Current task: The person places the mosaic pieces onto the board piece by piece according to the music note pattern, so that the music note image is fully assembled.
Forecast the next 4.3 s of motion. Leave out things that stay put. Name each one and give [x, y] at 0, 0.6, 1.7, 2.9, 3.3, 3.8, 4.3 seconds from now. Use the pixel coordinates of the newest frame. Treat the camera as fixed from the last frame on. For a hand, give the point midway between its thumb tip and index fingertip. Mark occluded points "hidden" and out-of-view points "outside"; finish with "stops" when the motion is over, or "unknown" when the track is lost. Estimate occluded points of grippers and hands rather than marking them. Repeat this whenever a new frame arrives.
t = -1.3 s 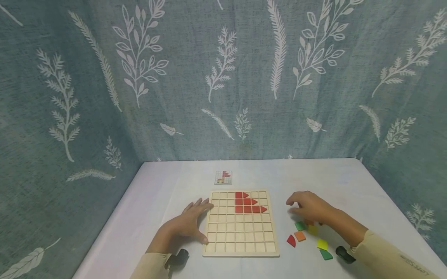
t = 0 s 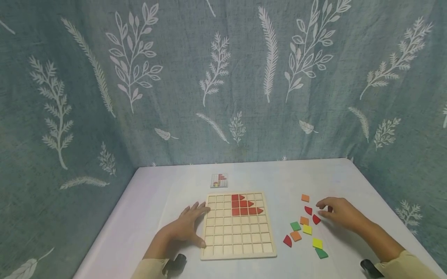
orange square tile: [305, 198] [305, 198] [255, 207] [234, 218] stops
right hand: [310, 211] [302, 202] [249, 209] [229, 223] [233, 220] [245, 218] [279, 216]

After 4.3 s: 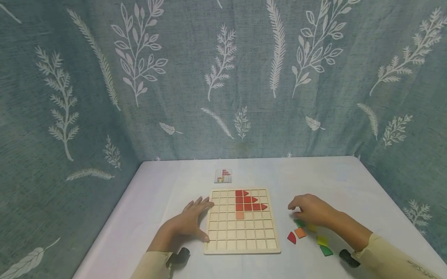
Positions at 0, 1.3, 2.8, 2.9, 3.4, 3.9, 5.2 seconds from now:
green square tile: [300, 223] [287, 218] [241, 223] stops
right hand: [284, 213] [279, 218] [234, 225] [233, 226] [236, 227] [235, 228] [301, 221]

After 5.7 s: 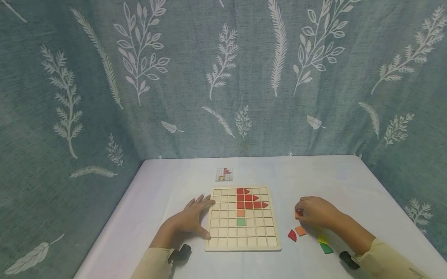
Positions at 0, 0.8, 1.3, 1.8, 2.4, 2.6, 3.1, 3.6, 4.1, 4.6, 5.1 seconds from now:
orange square tile: [298, 215] [260, 221] [245, 231] [241, 231] stops
right hand: [290, 217] [252, 221] [240, 230] [240, 233] [237, 235] [240, 234] [264, 230] [305, 227] [313, 229] [312, 229] [314, 225]

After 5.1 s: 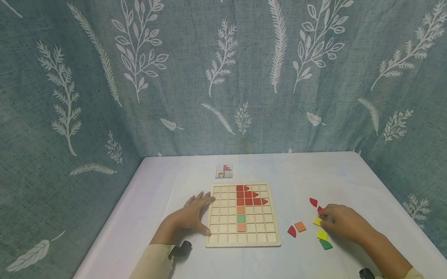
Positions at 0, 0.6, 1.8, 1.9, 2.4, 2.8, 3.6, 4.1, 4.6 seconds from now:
red quarter-circle tile: [292, 231] [292, 231] [285, 224] [281, 224] [247, 235] [242, 238] stops
right hand: [313, 221] [312, 213] [273, 228] [269, 227] [239, 237] [236, 239] [235, 239] [265, 219] [307, 207]

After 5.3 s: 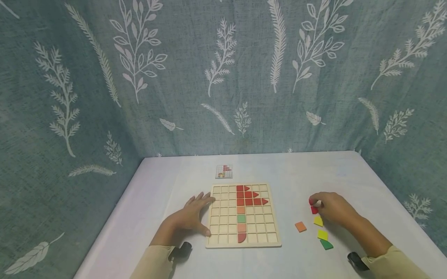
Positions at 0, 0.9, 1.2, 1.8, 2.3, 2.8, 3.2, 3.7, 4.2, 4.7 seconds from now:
red quarter-circle tile: [314, 209] [305, 208] [292, 206] [243, 215] [231, 218] stops
right hand: [307, 207] [296, 210] [283, 207] [237, 217] [227, 220] [224, 220] [225, 222] [243, 210] [296, 199] [304, 203]

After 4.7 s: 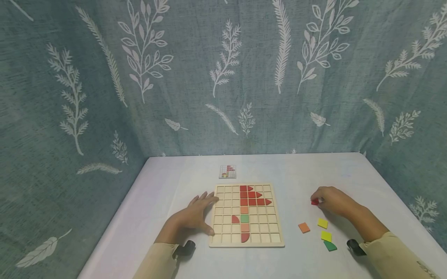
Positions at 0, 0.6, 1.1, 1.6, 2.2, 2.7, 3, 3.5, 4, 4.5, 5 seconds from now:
red quarter-circle tile: [315, 201] [280, 197] [237, 212] [228, 218] stops
right hand: [308, 204] [272, 200] [230, 213] [221, 219] [222, 222] [223, 218] [242, 212] [279, 212] [307, 214] [314, 223] [297, 228]

